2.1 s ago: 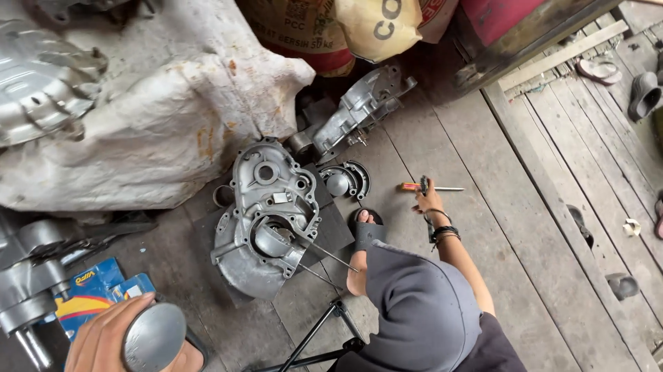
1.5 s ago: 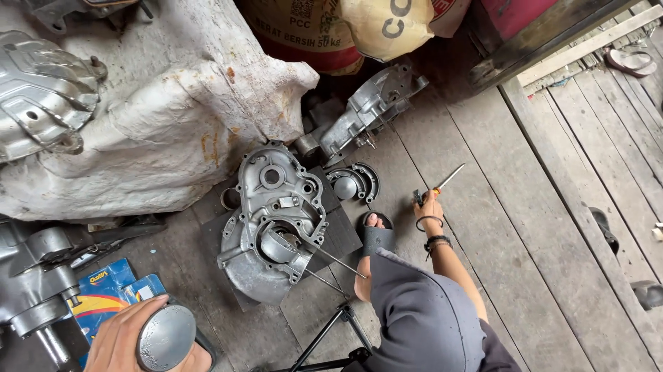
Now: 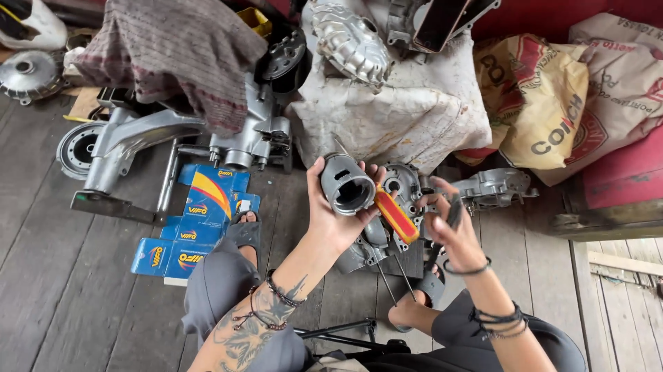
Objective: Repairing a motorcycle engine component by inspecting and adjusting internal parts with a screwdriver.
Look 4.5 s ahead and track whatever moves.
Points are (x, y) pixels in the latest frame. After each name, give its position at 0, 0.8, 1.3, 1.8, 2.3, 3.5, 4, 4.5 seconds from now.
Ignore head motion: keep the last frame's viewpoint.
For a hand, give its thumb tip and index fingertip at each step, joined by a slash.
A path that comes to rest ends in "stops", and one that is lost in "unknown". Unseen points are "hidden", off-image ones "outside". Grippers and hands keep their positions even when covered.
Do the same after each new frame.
silver piston with side window: (346, 185) (338, 180) (337, 177) (361, 190) (374, 198) (341, 176) stops
red and yellow screwdriver: (379, 196) (363, 202) (362, 199) (378, 219) (401, 211) (413, 260) (391, 254) (393, 251)
left hand: (320, 157)/(358, 160) (308, 151)/(358, 157) (304, 147)/(356, 154) (334, 165)/(373, 170) (348, 169)/(396, 176) (311, 150)/(334, 140) (307, 138)/(333, 134) (310, 135)/(345, 143)
right hand: (435, 221)/(433, 180) (388, 226)/(403, 212) (385, 223)/(392, 217) (409, 201)/(384, 193) (412, 204)/(391, 188) (426, 245)/(380, 249) (399, 248)/(366, 221) (389, 252)/(366, 217)

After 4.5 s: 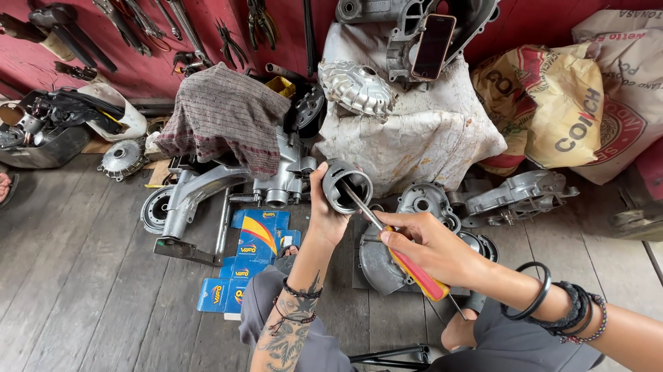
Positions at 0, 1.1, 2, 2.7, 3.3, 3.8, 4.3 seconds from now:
silver piston with side window: (346, 187) (358, 196) (406, 203) (410, 205) hidden hidden (431, 216)
silver domed piston: (469, 244) (469, 244) hidden (489, 252) (500, 185) (393, 207) (379, 212)
red and yellow screwdriver: (390, 235) (493, 215) (470, 235) (475, 232) (483, 228) (470, 246) (493, 311)
left hand: (320, 159)/(350, 163) (344, 187)/(357, 193) (418, 211)/(405, 194) (415, 211)/(396, 203) (481, 227)/(474, 157) (416, 207)/(399, 177) (397, 210)/(381, 183)
right hand: (386, 235)/(367, 213) (490, 220)/(499, 219) (463, 246)/(472, 229) (490, 249)/(507, 264) (532, 199)/(504, 178) (471, 252)/(466, 217) (508, 335)/(490, 297)

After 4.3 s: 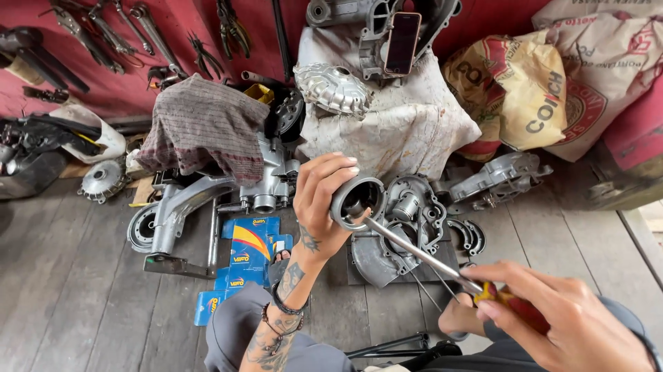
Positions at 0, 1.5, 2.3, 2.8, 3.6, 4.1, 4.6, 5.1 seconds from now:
silver domed piston: (357, 203) (358, 206) (351, 207) (368, 232) (394, 238) (373, 232) (378, 231) (382, 242)
red and yellow screwdriver: (477, 289) (423, 226) (431, 229) (455, 292) (457, 220) (455, 270) (462, 242) (446, 298)
left hand: (375, 200)/(356, 173) (381, 201)/(360, 177) (376, 204)/(350, 174) (391, 224)/(363, 199) (413, 235)/(400, 204) (398, 223)/(376, 199) (397, 220)/(375, 197) (404, 230)/(382, 203)
right hand: (493, 312)/(473, 276) (428, 230)/(429, 240) (456, 272)/(455, 230) (491, 348)/outside (514, 193)/(529, 230) (543, 334)/(523, 344) (587, 254)/(542, 270) (479, 355)/outside

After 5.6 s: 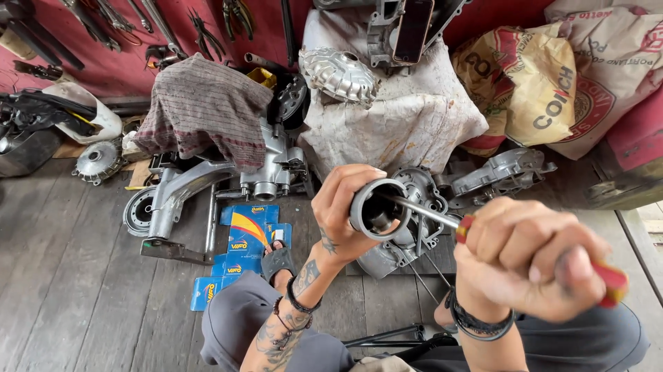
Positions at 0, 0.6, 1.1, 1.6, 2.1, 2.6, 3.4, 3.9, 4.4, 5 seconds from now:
silver domed piston: (380, 209) (375, 198) (379, 200) (376, 197) (375, 203) (395, 227) (401, 232) (410, 242) (400, 236) (402, 245)
red and yellow screwdriver: (465, 228) (453, 207) (458, 205) (450, 201) (451, 241) (459, 223) (442, 302) (481, 239) (509, 282) (489, 268)
left hand: (402, 205)/(379, 176) (394, 195)/(375, 168) (399, 200)/(378, 171) (394, 193)/(377, 170) (403, 204)/(373, 174) (413, 231)/(404, 197) (421, 231)/(408, 201) (426, 245)/(420, 210) (422, 237)/(406, 203) (429, 243)/(411, 212)
right hand: (565, 258)/(544, 275) (543, 204)/(526, 230) (547, 195)/(530, 224) (542, 177)/(518, 214) (543, 280)/(513, 303) (546, 203)/(540, 237) (443, 351)/(453, 371) (571, 237)/(571, 264) (586, 322)/(597, 342) (578, 295)/(588, 317)

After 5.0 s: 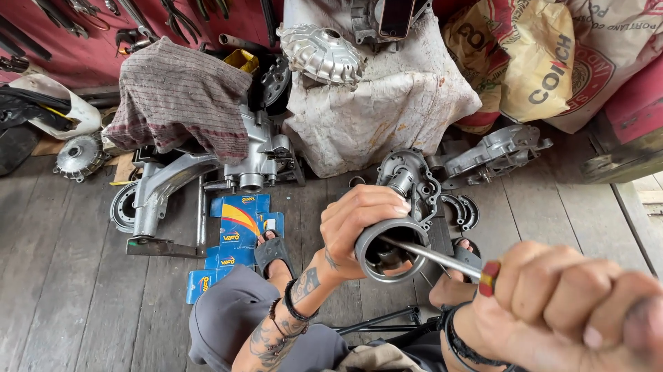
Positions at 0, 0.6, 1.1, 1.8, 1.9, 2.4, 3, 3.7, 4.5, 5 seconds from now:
silver domed piston: (392, 250) (389, 241) (387, 242) (373, 230) (379, 229) (368, 220) (365, 225) (381, 245) (384, 235) (348, 215)
red and yellow screwdriver: (488, 278) (484, 260) (471, 263) (437, 302) (460, 293) (455, 270) (470, 252) (477, 253) (467, 265) (429, 266)
left hand: (421, 247)/(400, 213) (414, 241)/(397, 205) (413, 243)/(394, 208) (400, 222)/(378, 191) (403, 223)/(380, 191) (393, 209)/(365, 179) (390, 208)/(367, 185) (404, 234)/(393, 208) (396, 212)/(388, 199) (380, 213)/(351, 178)
right hand: (590, 314)/(601, 336) (594, 282)/(590, 311) (586, 303)/(580, 327) (467, 357)/outside (465, 349)/(509, 366) (490, 306)/(489, 291) (490, 258)/(469, 238) (466, 278)/(473, 234) (493, 292)/(475, 238) (454, 263)/(435, 236)

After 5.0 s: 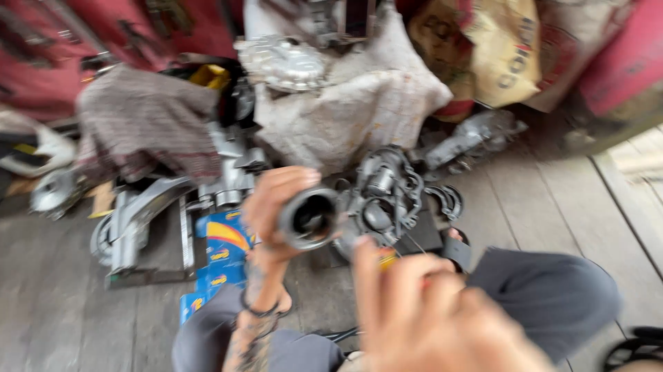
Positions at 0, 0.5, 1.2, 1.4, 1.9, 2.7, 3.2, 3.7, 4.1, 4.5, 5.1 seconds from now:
silver domed piston: (310, 218) (287, 247) (318, 214) (327, 217) (315, 224) (336, 233) (354, 243) (333, 200) (324, 182) (324, 175) (328, 195)
red and yellow screwdriver: (386, 259) (399, 260) (418, 262) (397, 245) (394, 240) (400, 256) (440, 227) (403, 205) (388, 201) (391, 201) (396, 194)
left hand: (342, 212)/(308, 182) (322, 228)/(284, 206) (340, 211)/(325, 183) (345, 219)/(336, 189) (338, 215)/(321, 189) (350, 241)/(347, 203) (372, 245)/(362, 209) (349, 197)/(334, 172) (331, 174)/(315, 156) (338, 170)/(308, 147) (351, 198)/(324, 170)

